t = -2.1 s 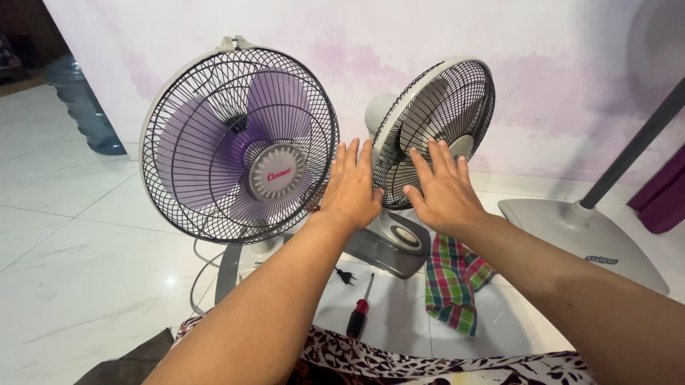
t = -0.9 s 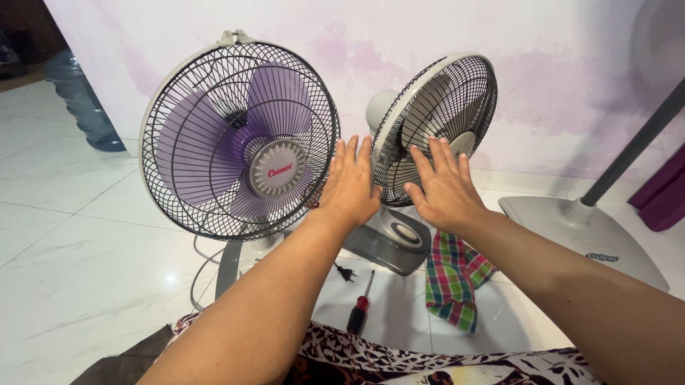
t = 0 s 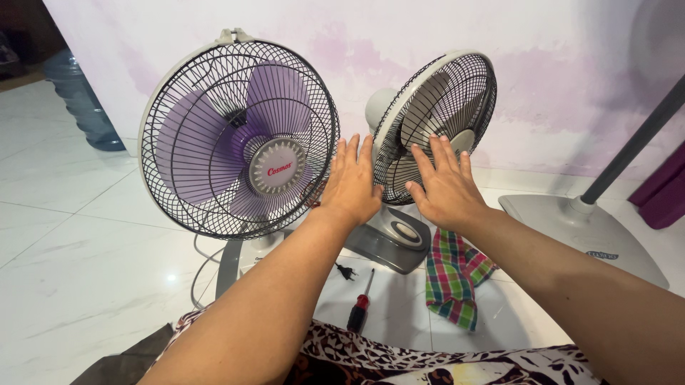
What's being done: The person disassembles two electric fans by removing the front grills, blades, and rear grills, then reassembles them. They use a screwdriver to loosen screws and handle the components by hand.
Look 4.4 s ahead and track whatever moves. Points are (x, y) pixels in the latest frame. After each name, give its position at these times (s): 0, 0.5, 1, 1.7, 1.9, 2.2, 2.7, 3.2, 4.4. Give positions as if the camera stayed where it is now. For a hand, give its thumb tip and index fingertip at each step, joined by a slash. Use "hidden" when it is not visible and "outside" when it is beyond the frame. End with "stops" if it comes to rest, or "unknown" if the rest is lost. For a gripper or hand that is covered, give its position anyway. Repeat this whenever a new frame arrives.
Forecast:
plaid cloth: (454, 276) (454, 276) (454, 276) (454, 276) (454, 276) (454, 276) (454, 276) (445, 253) (440, 291)
left hand: (361, 121)/(334, 108) (376, 127)/(350, 106) (389, 111)/(371, 91) (391, 133)/(367, 116) (387, 142)/(370, 128) (393, 132)/(372, 117) (368, 159)/(359, 147) (353, 188)/(355, 177) (400, 184)/(385, 178)
right hand: (428, 136)/(434, 114) (425, 137)/(438, 114) (419, 134)/(444, 117) (453, 141)/(473, 130) (448, 143)/(475, 133) (453, 147)/(465, 136) (454, 156)/(474, 146) (454, 219)/(460, 205) (433, 159)/(453, 144)

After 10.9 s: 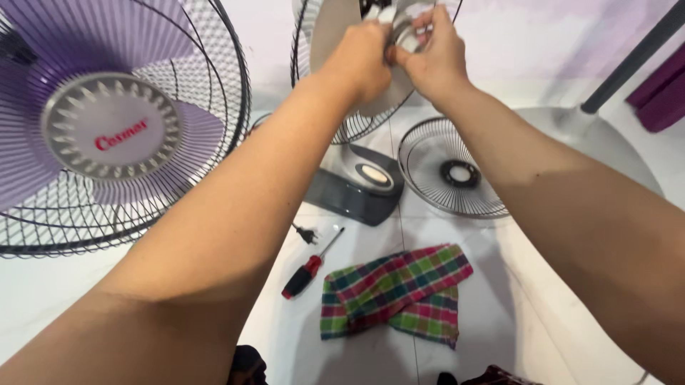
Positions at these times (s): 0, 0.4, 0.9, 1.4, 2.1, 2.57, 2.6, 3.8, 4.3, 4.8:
gray three-blade propeller: hidden (391, 40) (378, 31) (356, 28) (357, 39) stops
gray blade lock cap: (410, 34) (411, 45) (401, 47) (380, 44) (387, 49) (383, 46) (383, 46) (388, 46) (387, 45) (388, 40)
right hand: outside (401, 11)/outside (373, 33)/outside (374, 9)/outside (362, 32)/outside (372, 26)/outside (370, 28)/outside (363, 32)/outside (361, 39)/outside (360, 38)/outside

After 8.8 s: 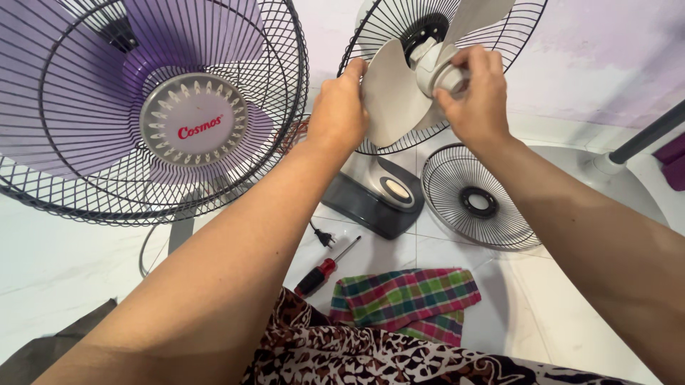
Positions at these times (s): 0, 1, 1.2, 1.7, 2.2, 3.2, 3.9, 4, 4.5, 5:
left hand: (357, 55)/(329, 35) (356, 57)/(330, 35) (358, 57)/(335, 36) (358, 53)/(332, 31) (354, 48)/(330, 28) (353, 51)/(336, 33) (354, 47)/(328, 22) (353, 49)/(330, 23) (355, 46)/(332, 21) (351, 41)/(327, 22)
right hand: (440, 54)/(467, 39) (445, 54)/(469, 36) (442, 51)/(464, 34) (443, 58)/(479, 39) (444, 56)/(473, 36) (439, 58)/(470, 39) (447, 55)/(476, 37) (448, 50)/(475, 32) stops

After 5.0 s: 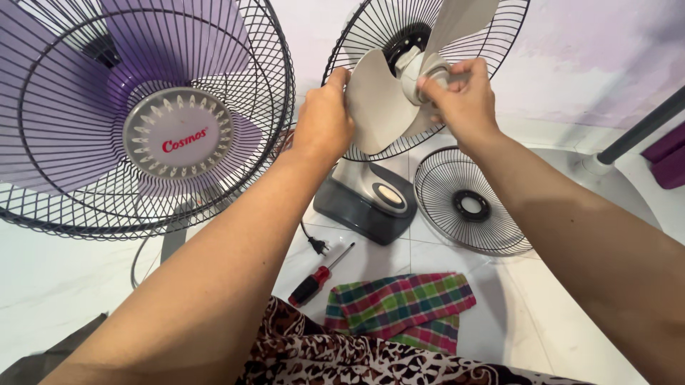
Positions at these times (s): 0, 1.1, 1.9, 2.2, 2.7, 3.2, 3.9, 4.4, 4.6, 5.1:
left hand: (334, 58)/(308, 42) (335, 62)/(311, 45) (335, 68)/(313, 53) (334, 72)/(314, 54) (345, 71)/(319, 56) (337, 74)/(317, 54) (336, 73)/(309, 57) (343, 75)/(320, 60) (339, 71)/(315, 57) (341, 72)/(312, 57)
right hand: (417, 68)/(450, 47) (421, 70)/(447, 50) (423, 65)/(442, 47) (421, 67)/(444, 43) (407, 79)/(440, 47) (410, 81)/(435, 60) (417, 70)/(443, 48) (427, 69)/(446, 51) (424, 74)/(446, 53) (427, 55)/(440, 38)

